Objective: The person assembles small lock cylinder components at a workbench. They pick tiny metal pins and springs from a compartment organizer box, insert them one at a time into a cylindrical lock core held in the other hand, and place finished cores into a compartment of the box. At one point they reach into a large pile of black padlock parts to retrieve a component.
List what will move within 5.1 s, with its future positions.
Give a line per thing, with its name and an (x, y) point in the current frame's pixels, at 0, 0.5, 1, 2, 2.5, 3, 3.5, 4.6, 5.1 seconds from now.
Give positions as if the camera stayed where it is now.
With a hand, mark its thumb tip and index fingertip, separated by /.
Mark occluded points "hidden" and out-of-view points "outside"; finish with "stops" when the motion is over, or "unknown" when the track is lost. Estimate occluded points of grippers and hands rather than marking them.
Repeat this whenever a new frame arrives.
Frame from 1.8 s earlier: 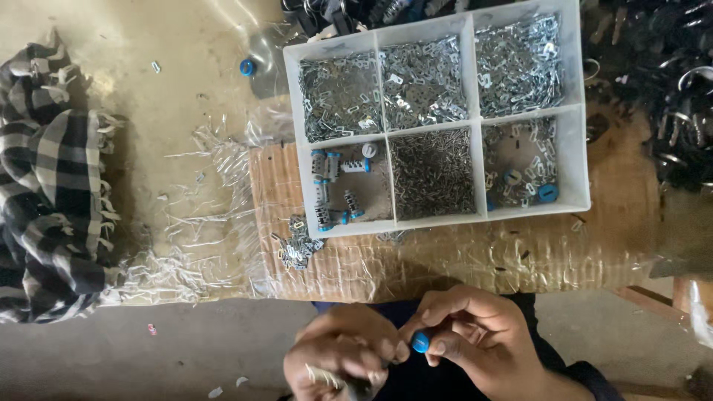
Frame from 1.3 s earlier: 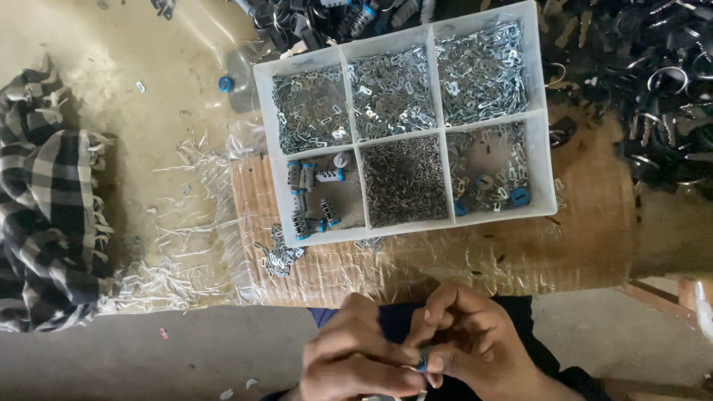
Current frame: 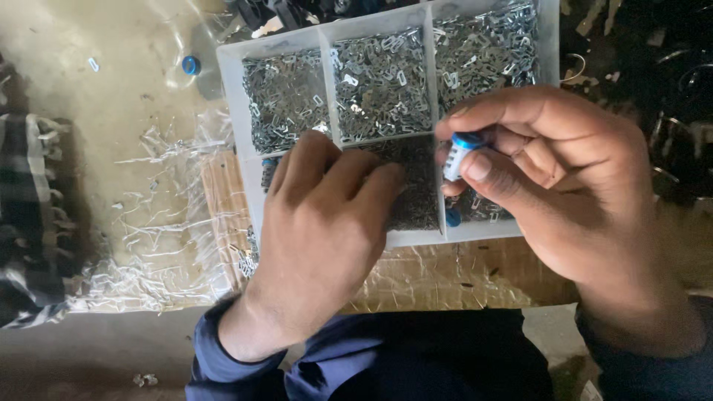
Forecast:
blue-capped lock core: (460, 155) (455, 187) (452, 200) (459, 170) (457, 197) (457, 202) (456, 190) (450, 195) (448, 198)
left hand: (385, 200)/(385, 186) (420, 211)/(407, 198) (412, 214)/(388, 186) (413, 191)/(406, 173) (414, 204)/(391, 177) (423, 211)/(390, 200) (446, 205)/(411, 181) (429, 216)/(422, 193) (438, 229)/(418, 209)
right hand: (476, 164)/(463, 125) (461, 210)/(464, 156) (464, 224)/(465, 178) (467, 196)/(469, 141) (463, 229)/(478, 176) (454, 226)/(475, 184) (464, 210)/(476, 172) (457, 225)/(468, 179) (455, 222)/(462, 197)

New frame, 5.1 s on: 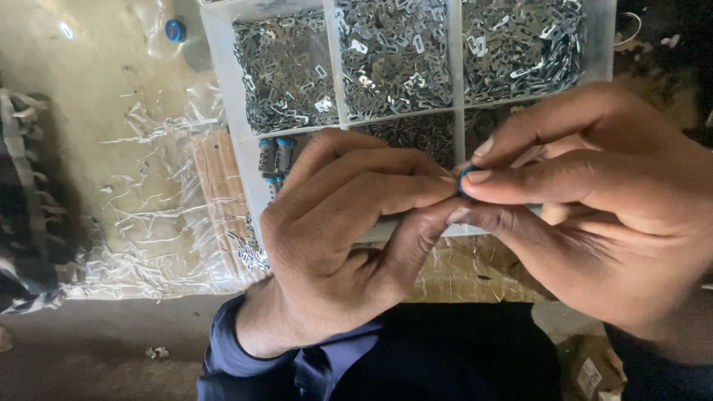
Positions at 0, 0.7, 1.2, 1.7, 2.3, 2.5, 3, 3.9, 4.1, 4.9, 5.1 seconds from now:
blue-capped lock core: (468, 184) (476, 159) (465, 180) (478, 150) (434, 220) (472, 184) (492, 379) outside outside (580, 390) (504, 382)
black-headed keys on a ring: hidden hidden hidden hidden hidden hidden hidden (583, 362) (636, 255) (617, 265) (617, 265)
left hand: (457, 220)/(435, 197) (449, 181)/(439, 161) (462, 211)/(432, 188) (440, 175)/(433, 158) (436, 231)/(423, 204) (392, 200)/(382, 165) (692, 109)/outside (516, 364)/(523, 361) (561, 293)/(596, 271) (402, 312)/(419, 299) (376, 306)/(381, 284)
right hand: (475, 211)/(485, 184) (486, 195)/(498, 137) (475, 205)/(483, 162) (487, 184)/(509, 126) (439, 239)/(453, 222) (462, 245)/(473, 193) (494, 397)/(516, 375) (653, 361)/outside (680, 321)/outside outside/(611, 382) outside/(522, 371)

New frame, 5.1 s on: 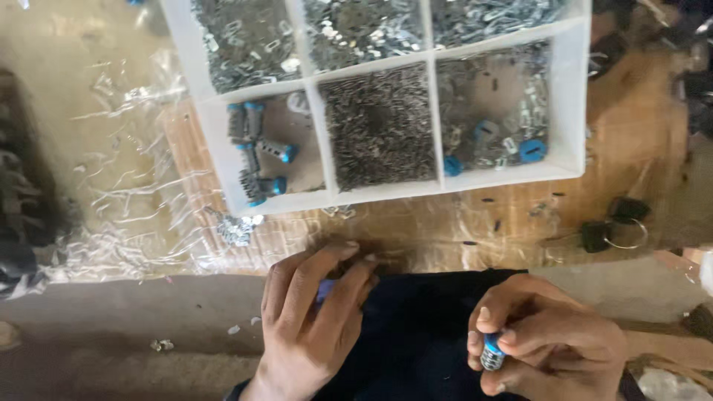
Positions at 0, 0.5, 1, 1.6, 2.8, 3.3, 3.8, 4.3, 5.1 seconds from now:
blue-capped lock core: (492, 351) (415, 357) (409, 350) (436, 353) (534, 343) (473, 330) (532, 328) (475, 324) (462, 336)
left hand: (363, 281)/(366, 257) (332, 257)/(283, 215) (334, 274)/(283, 228) (297, 283)/(284, 263) (483, 286)/(489, 253) (473, 332)/(470, 332) (505, 297)/(521, 262) (428, 321)/(425, 313) (391, 282)/(386, 249)
right hand: (493, 378)/(510, 338) (414, 382)/(410, 338) (408, 372)/(413, 337) (432, 378)/(445, 346) (521, 377)/(543, 332) (474, 357)/(485, 317) (516, 358)/(539, 316) (477, 350)/(486, 302) (457, 353)/(466, 304)

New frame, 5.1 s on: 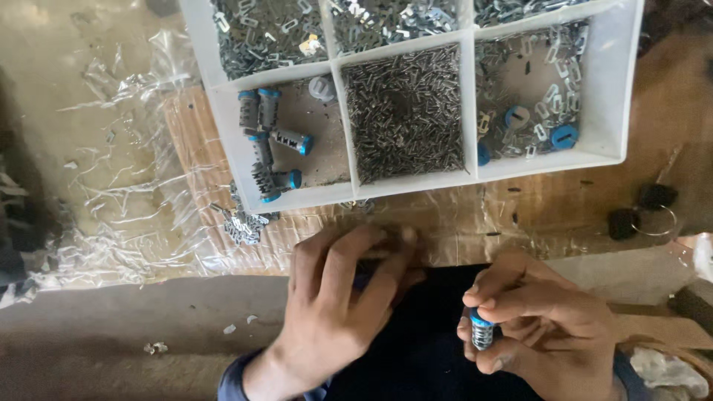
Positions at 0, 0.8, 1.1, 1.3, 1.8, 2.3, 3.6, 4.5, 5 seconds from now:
blue-capped lock core: (482, 330) (482, 307) (524, 332) (593, 338) (609, 357) (481, 317) (476, 320) (425, 309) (489, 353)
left hand: (408, 277)/(405, 244) (494, 319)/(509, 319) (481, 320)/(514, 299) (570, 215)/(598, 149) (491, 266)/(511, 253) (470, 332)/(465, 331) (349, 275)/(293, 227) (427, 319)/(408, 323) (506, 368)/(514, 322)
right hand: (477, 347)/(486, 298) (484, 334)/(488, 297) (530, 368)/(539, 320) (593, 365)/(606, 315) (596, 373)/(616, 329) (485, 333)/(493, 291) (468, 342)/(476, 293) (434, 331)/(433, 290) (512, 382)/(502, 341)

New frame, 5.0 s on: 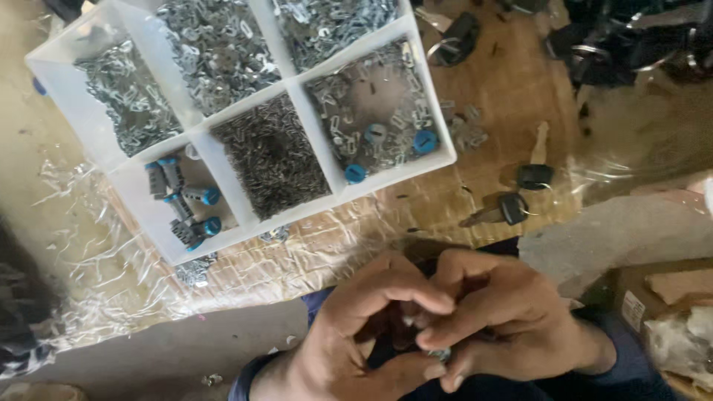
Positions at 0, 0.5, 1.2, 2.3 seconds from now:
blue-capped lock core: (438, 350) (543, 267) (371, 371) hidden
black-headed keys on a ring: (525, 193) (442, 331) outside hidden
left hand: (440, 364)/(437, 320) (417, 328)/(390, 298) (315, 397)/(313, 369) (295, 196)/(252, 171)
right hand: (465, 375)/(448, 337) (556, 270)/(546, 255) (398, 357)/(373, 298) (360, 92)/(326, 57)

